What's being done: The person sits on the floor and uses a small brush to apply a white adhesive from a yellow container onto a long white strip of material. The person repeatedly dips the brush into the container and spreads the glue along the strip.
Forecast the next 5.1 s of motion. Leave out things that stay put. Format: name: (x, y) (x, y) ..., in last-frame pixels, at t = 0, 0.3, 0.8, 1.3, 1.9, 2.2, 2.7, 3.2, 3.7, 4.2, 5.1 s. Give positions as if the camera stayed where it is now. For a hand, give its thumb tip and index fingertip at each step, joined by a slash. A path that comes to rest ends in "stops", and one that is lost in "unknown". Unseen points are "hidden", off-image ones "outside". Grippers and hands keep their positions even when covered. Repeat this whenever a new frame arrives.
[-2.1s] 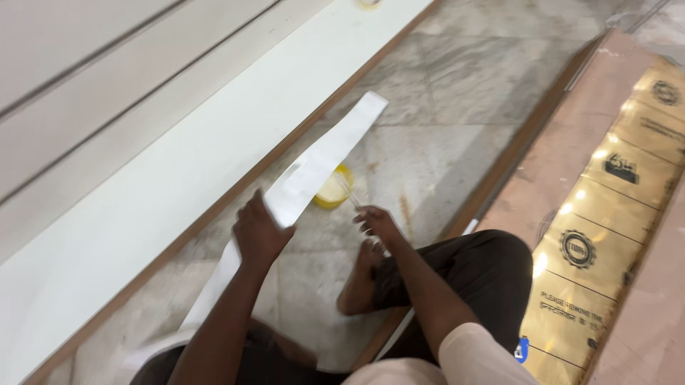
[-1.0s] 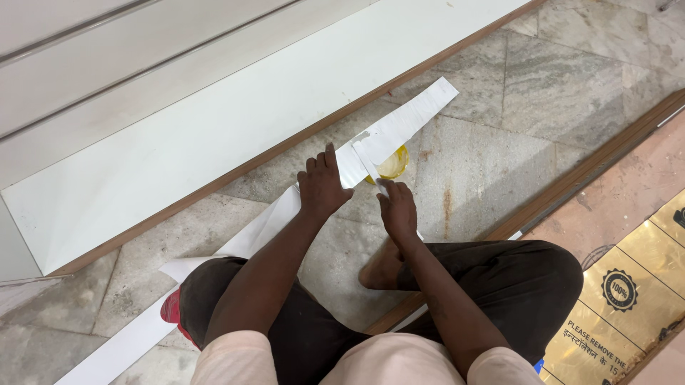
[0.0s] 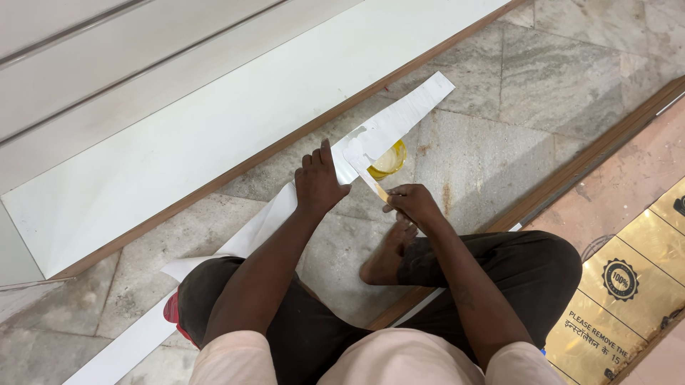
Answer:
long white strip: (345, 160) (348, 160) (351, 157) (354, 158) (354, 161) (355, 163) (348, 170) (334, 185) (328, 188) (347, 173) (342, 154)
flat gold glue applicator stick: (383, 195) (422, 192) (401, 181) (396, 179) (394, 179) (397, 179) (404, 177) (414, 172) (419, 170) (414, 174) (398, 201)
left hand: (346, 188)/(322, 141) (348, 187)/(325, 140) (352, 183)/(329, 136) (354, 184)/(332, 138) (358, 192)/(336, 141) (360, 192)/(333, 141) (333, 193)/(308, 163) (292, 204)/(282, 189) (250, 216)/(236, 188) (338, 210)/(321, 159) (325, 193)/(308, 152)
right hand: (391, 199)/(388, 196) (414, 193)/(416, 193) (388, 165)/(390, 167) (383, 163)/(386, 164) (383, 164)/(383, 164) (385, 164)/(385, 164) (391, 160)/(393, 162) (404, 155)/(404, 157) (410, 152)/(410, 152) (408, 156)/(406, 155) (391, 192)/(392, 190)

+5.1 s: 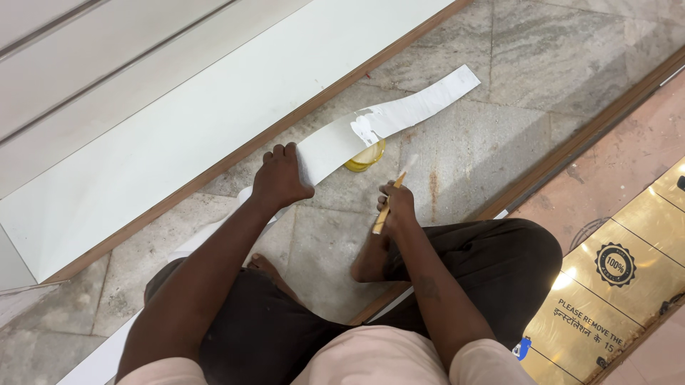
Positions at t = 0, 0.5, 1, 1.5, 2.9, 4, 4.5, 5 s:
flat gold glue applicator stick: (393, 195) (387, 190) (386, 180) (423, 200) (415, 179) (422, 189) (423, 190) (402, 167)
yellow glue container: (365, 154) (365, 154) (369, 148) (382, 173) stops
left hand: (308, 194)/(290, 151) (308, 193)/(289, 147) (310, 191)/(292, 145) (309, 194)/(293, 148) (315, 200)/(299, 161) stops
right hand: (386, 186)/(387, 183) (391, 190)/(389, 186) (375, 164)/(373, 168) (406, 186)/(406, 190) (400, 182)/(402, 182) (423, 190)/(423, 189) (426, 193)/(427, 194) (395, 169)/(395, 167)

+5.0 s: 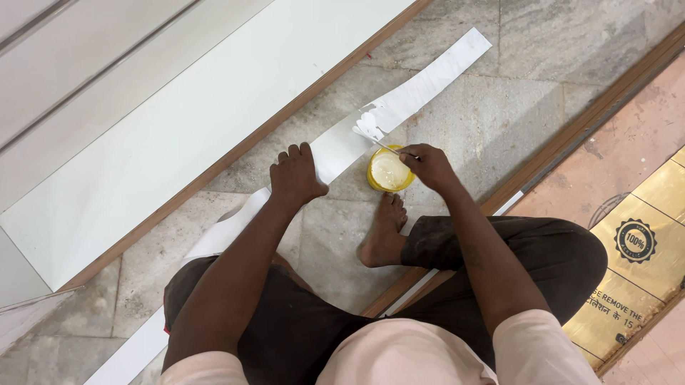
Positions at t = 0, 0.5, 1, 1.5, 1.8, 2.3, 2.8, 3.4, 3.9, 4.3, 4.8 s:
long white strip: (334, 150) (331, 150) (332, 154) (329, 160) (324, 163) stops
flat gold glue applicator stick: (407, 155) (421, 161) (398, 171) (405, 151) (394, 156) (389, 145) (371, 155) (401, 135) (397, 138) (403, 139) (390, 145)
left hand: (321, 191)/(303, 155) (320, 192)/(301, 157) (323, 192)/(304, 156) (314, 198)/(297, 163) stops
right hand: (400, 158)/(400, 156) (419, 163)/(419, 159) (400, 169)/(399, 170) (412, 161)/(403, 143) (397, 164)/(392, 148) (398, 153)/(387, 139) (380, 164)/(366, 152) (405, 143)/(400, 128) (397, 146)/(391, 132) (406, 146)/(402, 131) (392, 153)/(384, 138)

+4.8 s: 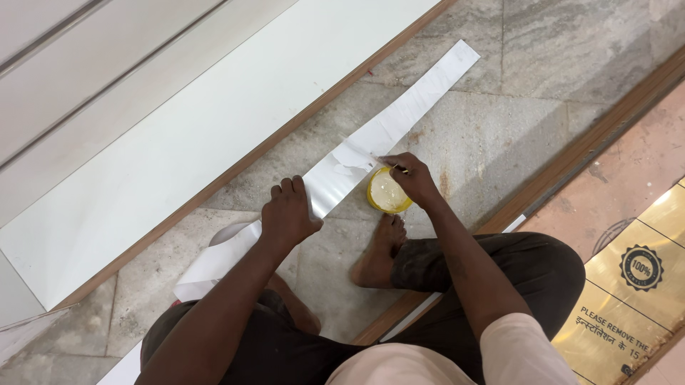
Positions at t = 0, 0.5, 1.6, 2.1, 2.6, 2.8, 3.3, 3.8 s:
flat gold glue applicator stick: (392, 165) (401, 200) (390, 182) (395, 191) (370, 184) (361, 185) (372, 190) (392, 202)
left hand: (315, 224)/(295, 185) (315, 219)/(294, 185) (318, 218)/(299, 182) (317, 217)/(297, 182) (318, 218)/(295, 169) (319, 218)/(291, 161) (319, 214)/(293, 154) (321, 214)/(293, 154)
right hand: (394, 173)/(385, 158) (405, 213)/(398, 195) (386, 186)/(384, 166) (392, 193)/(384, 177) (377, 194)/(365, 177) (363, 195)/(350, 180) (374, 201)/(367, 178) (396, 214)/(386, 193)

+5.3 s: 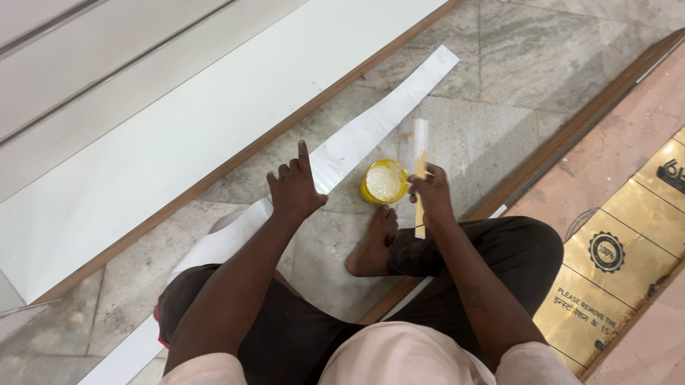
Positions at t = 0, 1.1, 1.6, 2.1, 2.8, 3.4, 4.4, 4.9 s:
long white strip: (331, 163) (366, 153) (334, 163) (332, 170) (334, 162) (326, 162) stops
flat gold glue applicator stick: (421, 176) (399, 175) (410, 152) (420, 146) (416, 158) (441, 177) (422, 185) (423, 187)
left hand: (325, 201)/(298, 142) (362, 197)/(337, 135) (325, 217)/(287, 169) (292, 222)/(256, 167) (323, 201)/(298, 169) (318, 203)/(289, 170) stops
right hand: (413, 180)/(417, 168) (376, 170)/(385, 172) (383, 148)/(397, 153) (392, 141)/(405, 146) (401, 144)/(402, 144) (442, 178)/(443, 175) (422, 191)/(426, 187) (423, 191)/(425, 188)

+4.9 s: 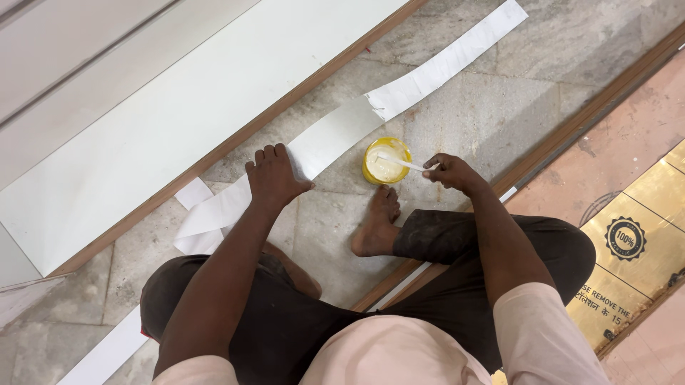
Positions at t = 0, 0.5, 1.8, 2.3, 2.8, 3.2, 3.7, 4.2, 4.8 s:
flat gold glue applicator stick: (426, 170) (424, 170) (387, 150) (408, 148) (415, 159) (403, 155) (380, 176) (441, 166) (421, 170)
right hand: (425, 175)/(428, 171) (426, 166)/(422, 170) (386, 151)/(387, 153) (404, 147)/(406, 143) (406, 158)/(408, 154) (398, 144)/(400, 137) (379, 176)/(380, 171) (429, 169)/(429, 163) (404, 171)/(405, 164)

